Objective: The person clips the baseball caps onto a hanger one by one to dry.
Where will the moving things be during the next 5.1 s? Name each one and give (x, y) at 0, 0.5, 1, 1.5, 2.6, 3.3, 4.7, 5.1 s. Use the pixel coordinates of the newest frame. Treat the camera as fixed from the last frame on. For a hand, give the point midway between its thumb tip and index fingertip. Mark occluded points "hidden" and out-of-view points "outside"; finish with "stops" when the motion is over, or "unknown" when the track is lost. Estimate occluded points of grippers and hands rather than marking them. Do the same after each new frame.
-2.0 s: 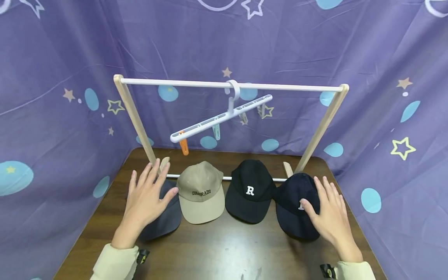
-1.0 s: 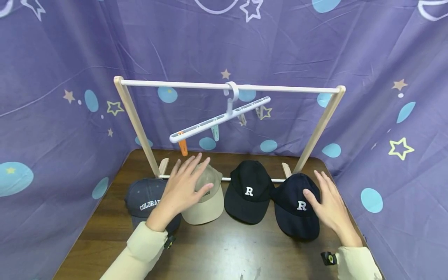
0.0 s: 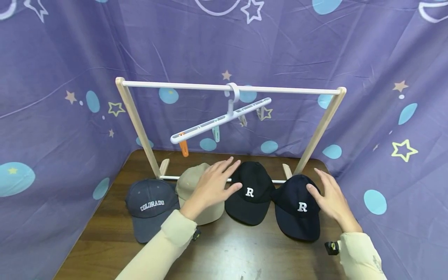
navy baseball cap with R logo: (298, 208) (298, 208) (298, 208) (298, 208) (297, 208) (296, 212) (289, 214) (287, 214)
left hand: (236, 173) (247, 173) (254, 177) (261, 180) (270, 187) (275, 190) stops
right hand: (307, 177) (306, 175) (307, 175) (306, 177) (304, 179) (303, 183) (296, 187) (294, 188)

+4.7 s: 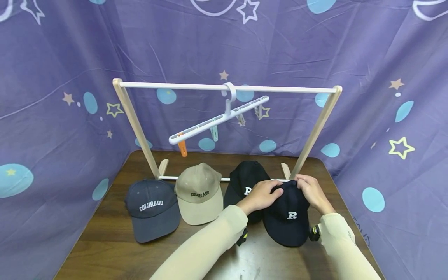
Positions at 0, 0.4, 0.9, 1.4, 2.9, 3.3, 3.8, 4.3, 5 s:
navy baseball cap with R logo: (287, 213) (285, 213) (283, 216) (281, 215) (278, 211) (275, 206) (273, 198) (271, 191) (268, 182)
left hand: (278, 187) (276, 188) (273, 189) (273, 188) (274, 184) (271, 178) (268, 170) (265, 165) (261, 157)
right hand: (294, 186) (293, 187) (290, 188) (288, 188) (288, 185) (286, 180) (282, 172) (281, 167) (278, 159)

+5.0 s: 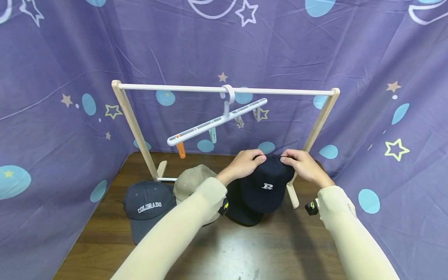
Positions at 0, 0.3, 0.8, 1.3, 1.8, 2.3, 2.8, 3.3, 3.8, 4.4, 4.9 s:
navy baseball cap with R logo: (267, 184) (266, 180) (263, 173) (260, 166) (257, 160) (256, 158) (254, 156) (252, 155) (252, 157) stops
left hand: (260, 159) (259, 155) (256, 148) (254, 141) (251, 137) (250, 134) (250, 132) (250, 130) (251, 131) (251, 132) (252, 136)
right hand: (276, 161) (275, 157) (273, 149) (270, 141) (266, 137) (265, 133) (262, 129) (262, 111) (254, 105) (256, 109) (258, 116)

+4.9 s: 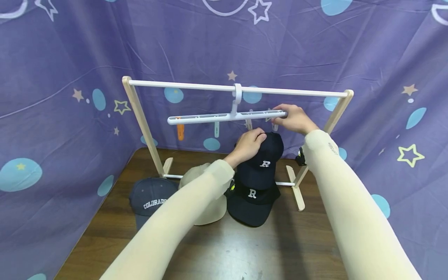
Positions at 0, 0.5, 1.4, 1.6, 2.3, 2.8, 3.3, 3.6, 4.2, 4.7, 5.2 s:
right hand: (267, 116) (270, 119) (271, 127) (271, 127) (272, 126) (273, 128) stops

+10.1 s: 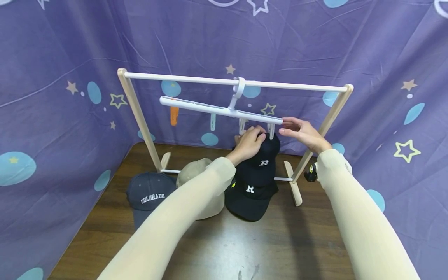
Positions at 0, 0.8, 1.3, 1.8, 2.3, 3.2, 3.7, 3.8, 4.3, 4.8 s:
navy baseball cap with R logo: (258, 159) (256, 164) (255, 167) stops
black baseball cap with R logo: (250, 191) (250, 191) (250, 191) (250, 191) (250, 191) (250, 191) (257, 206) (257, 206) (258, 209) (261, 214)
left hand: (261, 133) (258, 138) (251, 138) (242, 141) (232, 150) (230, 178) (231, 190) stops
right hand: (275, 125) (278, 129) (280, 135) (284, 147) (284, 160) (276, 181) (271, 185) (270, 185) (270, 187) (268, 191)

